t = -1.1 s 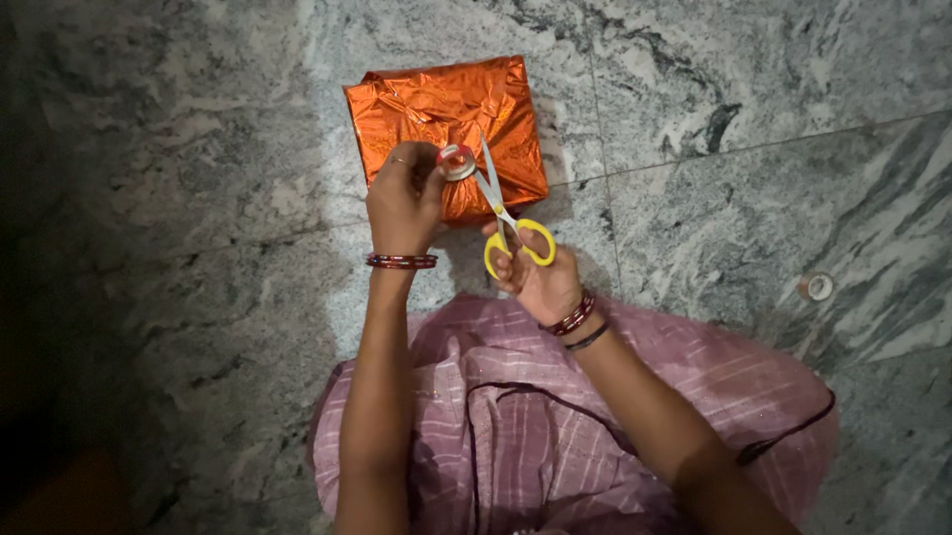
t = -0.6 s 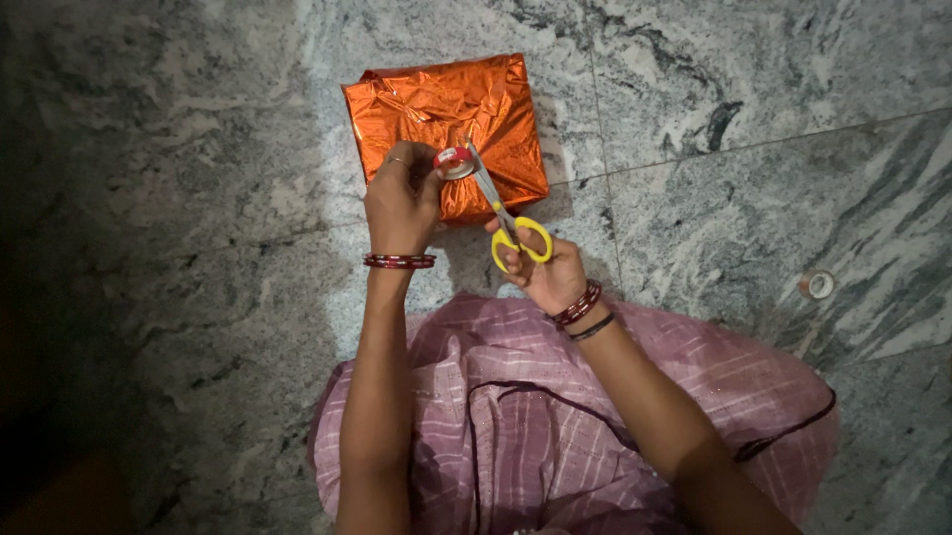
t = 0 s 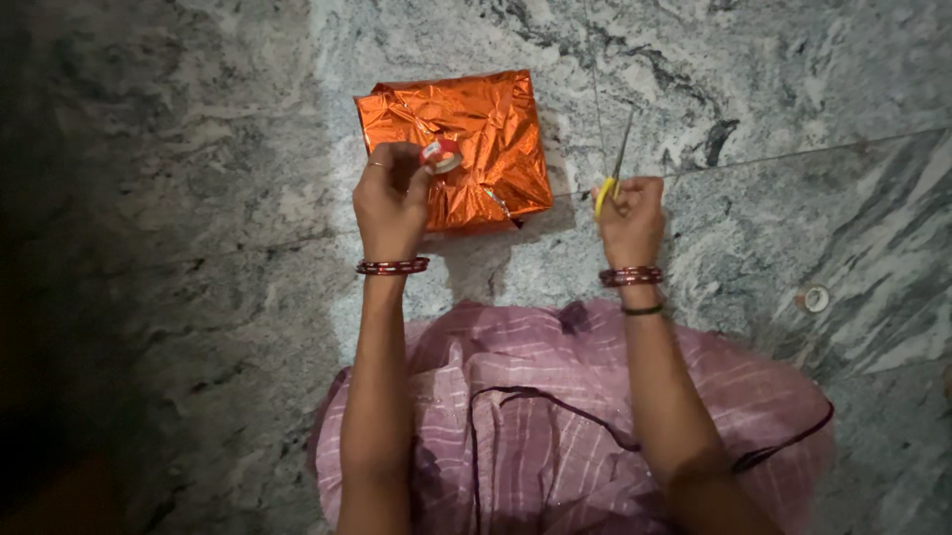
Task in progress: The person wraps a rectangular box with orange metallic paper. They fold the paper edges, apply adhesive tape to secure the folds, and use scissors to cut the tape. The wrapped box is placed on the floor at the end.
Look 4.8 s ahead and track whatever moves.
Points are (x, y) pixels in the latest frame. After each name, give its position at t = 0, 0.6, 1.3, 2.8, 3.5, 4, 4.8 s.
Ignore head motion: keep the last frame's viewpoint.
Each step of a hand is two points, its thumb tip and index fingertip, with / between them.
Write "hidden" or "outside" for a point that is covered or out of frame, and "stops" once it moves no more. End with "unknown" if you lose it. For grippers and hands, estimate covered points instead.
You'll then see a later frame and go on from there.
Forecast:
box wrapped in orange metallic paper: (455, 152) (455, 152) (455, 159) (494, 192) stops
yellow-handled scissors: (614, 175) (597, 189) stops
small tape roll with red label: (440, 156) (516, 223) (634, 173) stops
left hand: (424, 168)/(416, 159) (499, 213)/(497, 196) (384, 176)/(370, 112) (501, 219)/(489, 179) (506, 212)/(495, 173) (494, 202)/(484, 161) (492, 220)/(471, 170)
right hand: (599, 190)/(617, 184) (505, 237)/(510, 195) (529, 209)/(533, 166) (583, 229)/(590, 223) (547, 234)/(551, 234) (521, 240)/(535, 217) (514, 228)/(531, 243)

